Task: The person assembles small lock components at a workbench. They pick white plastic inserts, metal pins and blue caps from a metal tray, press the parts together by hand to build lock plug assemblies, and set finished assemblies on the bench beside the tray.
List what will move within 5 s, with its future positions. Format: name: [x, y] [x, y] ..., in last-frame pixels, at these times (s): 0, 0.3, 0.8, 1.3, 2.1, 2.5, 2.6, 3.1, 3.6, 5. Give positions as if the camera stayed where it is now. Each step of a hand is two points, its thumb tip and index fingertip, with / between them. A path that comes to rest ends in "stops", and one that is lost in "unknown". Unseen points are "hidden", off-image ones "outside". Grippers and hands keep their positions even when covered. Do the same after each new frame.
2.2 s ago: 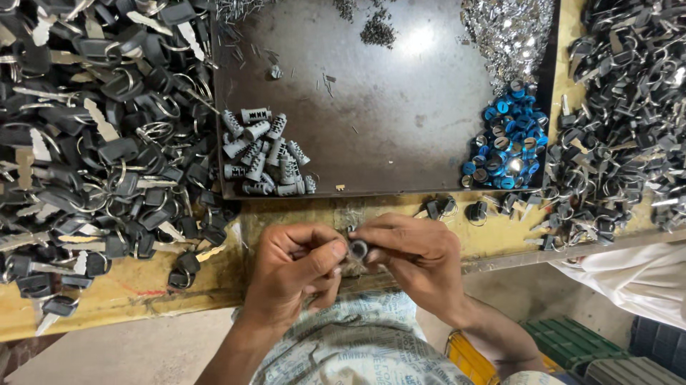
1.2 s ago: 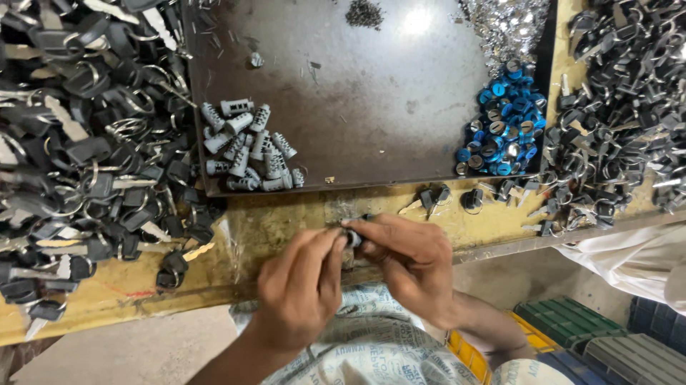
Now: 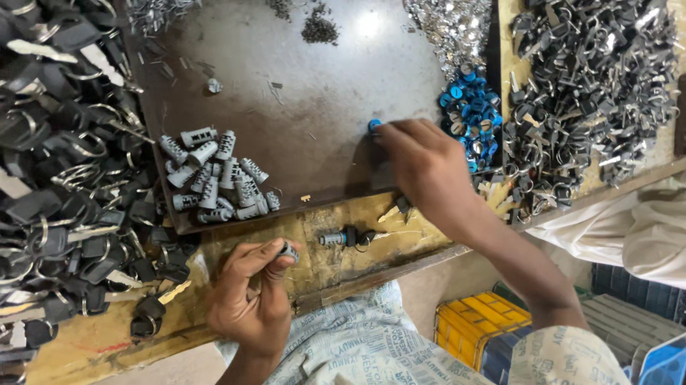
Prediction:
grey lock plug: [288, 252] [287, 251] [281, 250] [308, 257] [342, 303] [319, 275] [313, 269] [294, 268] [308, 278] hidden
blue cap: [374, 127] [368, 124] [371, 136] [373, 148] [347, 304] [321, 274] [316, 267] [297, 266] [310, 276] hidden
lock plug assembly with black keys: [345, 237] [345, 237] [345, 237] [345, 237] [345, 237] [345, 237] [345, 237] [349, 227] [361, 259] hidden
left hand: [281, 252]/[277, 246] [277, 249]/[275, 242] [271, 245]/[271, 237] [301, 251]/[304, 245] [342, 300]/[332, 283] [333, 268]/[342, 260] [316, 272]/[319, 258] [300, 266]/[298, 254] [311, 276]/[315, 263] [290, 254]/[301, 274]
right hand: [394, 141]/[379, 122] [392, 130]/[376, 113] [375, 147]/[371, 136] [386, 158]/[376, 139] [343, 324]/[342, 282] [344, 280]/[341, 267] [354, 267]/[348, 242] [360, 248]/[363, 218] [346, 282]/[361, 274] [410, 86]/[406, 65]

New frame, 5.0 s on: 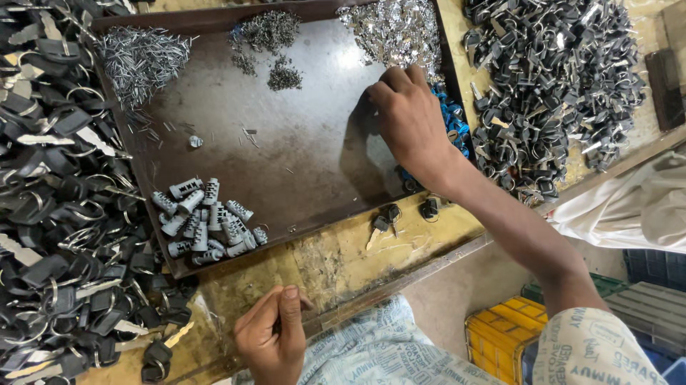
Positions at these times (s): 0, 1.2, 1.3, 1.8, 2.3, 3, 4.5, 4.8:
small silver metal plate: hidden [314, 283] [285, 281] hidden hidden hidden [305, 284] [323, 292]
left hand: [290, 285]/[305, 303] [301, 287]/[309, 284] [285, 283]/[290, 278] [278, 274]/[280, 273] [278, 272]/[279, 271] [287, 276]/[287, 273] [308, 288]/[316, 287] [320, 292]/[324, 294]
right hand: [382, 110]/[374, 93] [334, 249]/[320, 244] [324, 168]/[307, 155] [270, 95]/[253, 78] [298, 87]/[302, 82] [319, 131]/[312, 117] [361, 248]/[352, 244] [345, 298]/[339, 294]

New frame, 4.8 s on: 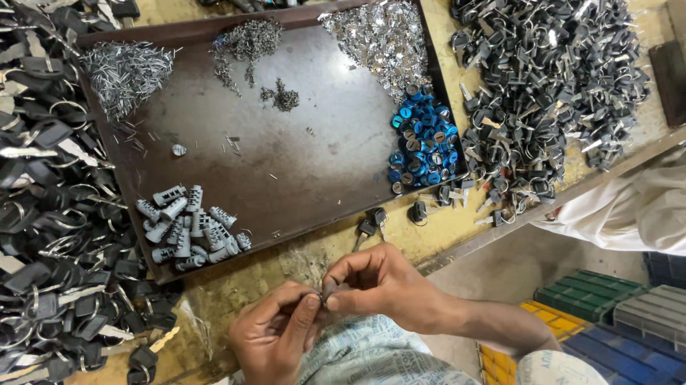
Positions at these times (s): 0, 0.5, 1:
right hand: [337, 303]/[331, 298] [336, 296]/[330, 294] [328, 272]/[325, 269]

